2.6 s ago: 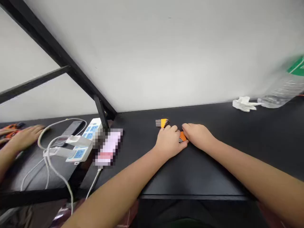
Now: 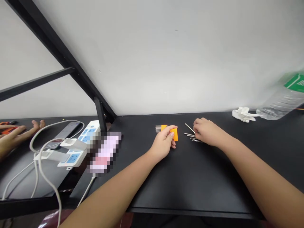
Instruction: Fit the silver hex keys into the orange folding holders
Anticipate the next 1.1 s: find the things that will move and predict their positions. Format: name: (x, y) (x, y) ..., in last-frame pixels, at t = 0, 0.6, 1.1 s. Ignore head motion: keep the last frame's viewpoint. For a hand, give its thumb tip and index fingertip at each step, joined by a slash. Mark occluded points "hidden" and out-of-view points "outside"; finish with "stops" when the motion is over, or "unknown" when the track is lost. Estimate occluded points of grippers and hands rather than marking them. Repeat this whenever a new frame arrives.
largest silver hex key: (190, 129) (184, 131) (185, 132)

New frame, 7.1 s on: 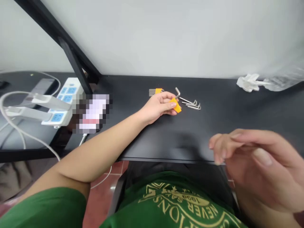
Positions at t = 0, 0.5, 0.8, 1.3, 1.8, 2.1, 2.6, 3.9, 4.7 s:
orange hex key holder: (176, 106) (176, 106) (177, 107) (168, 97) (169, 98) (169, 101) (170, 103) (170, 104) (174, 105)
largest silver hex key: (178, 93) (179, 93) (181, 96) (166, 86) (167, 90) (172, 95) (172, 96) hidden hidden
long silver hex key: (188, 101) (188, 101) (188, 101) (181, 100) (181, 97) (177, 102) (179, 101) hidden hidden
left hand: (180, 104)/(176, 100) (180, 107)/(176, 102) (179, 106)/(175, 102) (172, 97)/(166, 92) (173, 100)/(168, 97) (175, 103)/(173, 103) (175, 105)/(173, 105) (178, 107)/(176, 105) (178, 105)/(173, 103)

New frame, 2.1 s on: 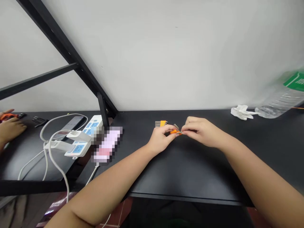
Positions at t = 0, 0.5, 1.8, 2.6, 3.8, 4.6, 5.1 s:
long silver hex key: (181, 133) (183, 131) hidden hidden (174, 126) (178, 129) (176, 127)
medium silver hex key: hidden hidden hidden hidden (185, 131) (182, 131) (179, 129)
right hand: (184, 131)/(182, 135) (184, 131)/(184, 134) (175, 144)/(166, 121) (183, 131)/(172, 128) (191, 134)/(191, 135) (181, 134)/(178, 127) (182, 130)/(179, 132)

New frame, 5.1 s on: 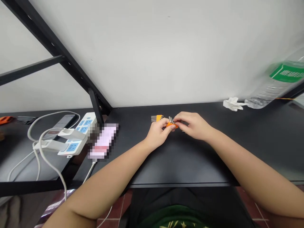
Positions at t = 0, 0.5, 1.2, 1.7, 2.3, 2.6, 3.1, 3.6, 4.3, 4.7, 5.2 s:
medium silver hex key: hidden (187, 129) (178, 123) (175, 122) (174, 121) (173, 121) (172, 121) (171, 120) hidden hidden hidden
small silver hex key: hidden hidden hidden hidden hidden hidden (186, 131) (180, 129) (176, 126) (175, 124) (174, 121)
left hand: (175, 126)/(174, 127) (173, 125)/(174, 125) (171, 124)/(172, 125) (178, 128)/(175, 128) (175, 124)/(173, 125) (178, 131)/(173, 127) (175, 131)/(172, 123) (173, 129)/(171, 120) (173, 131)/(172, 120) (174, 131)/(174, 124) (174, 130)/(171, 120)
right hand: (177, 123)/(174, 125) (194, 128)/(193, 129) (185, 126)/(185, 128) (178, 123)/(173, 123) (178, 123)/(174, 123) (177, 124)/(169, 121) (187, 129)/(186, 129) (186, 131)/(186, 132) (179, 127)/(178, 130) (176, 126)/(170, 126) (181, 121)/(177, 122)

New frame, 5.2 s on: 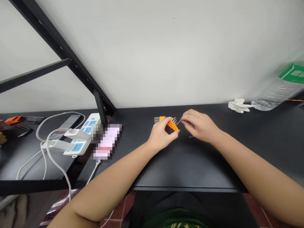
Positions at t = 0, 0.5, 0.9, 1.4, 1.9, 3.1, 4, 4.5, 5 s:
thin silver hex key: hidden hidden (193, 137) (184, 129) (180, 128) (180, 125) (178, 127) (177, 126) hidden
smallest silver hex key: (191, 137) (191, 137) (191, 137) (191, 137) (191, 137) (191, 137) (191, 137) (191, 137) (186, 133)
right hand: (185, 122)/(181, 123) (185, 127)/(185, 129) (198, 136)/(200, 138) (191, 134)/(191, 134) (186, 131)/(186, 133) (183, 125)/(187, 128) (180, 128)/(181, 132) (181, 127)/(178, 129) (189, 137)/(190, 139)

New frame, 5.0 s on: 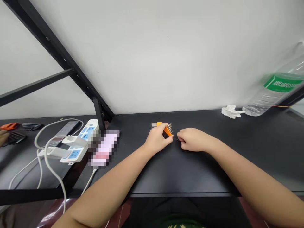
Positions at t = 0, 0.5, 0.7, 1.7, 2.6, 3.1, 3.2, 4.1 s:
orange hex key holder: (168, 132) (169, 134) (169, 132) (169, 135) (173, 130) (192, 122) (193, 122) (195, 122)
yellow-orange hex key holder: (160, 124) (160, 124) (160, 124) (160, 124) (160, 124) (159, 126) (161, 128) (168, 132)
smallest silver hex key: (180, 140) (176, 136) (176, 135) (176, 134) hidden hidden hidden hidden
left hand: (171, 136)/(169, 127) (171, 137)/(169, 128) (172, 136)/(170, 127) (173, 138)/(171, 128) (175, 139)/(177, 128) (158, 132)/(162, 124) (161, 134)/(163, 126) (170, 138)/(170, 130)
right hand: (186, 143)/(186, 145) (182, 138)/(181, 140) (183, 138)/(182, 138) (176, 128)/(181, 129) (178, 133)/(177, 133) (192, 125)/(192, 124) (183, 126)/(182, 124) (172, 129)/(174, 127)

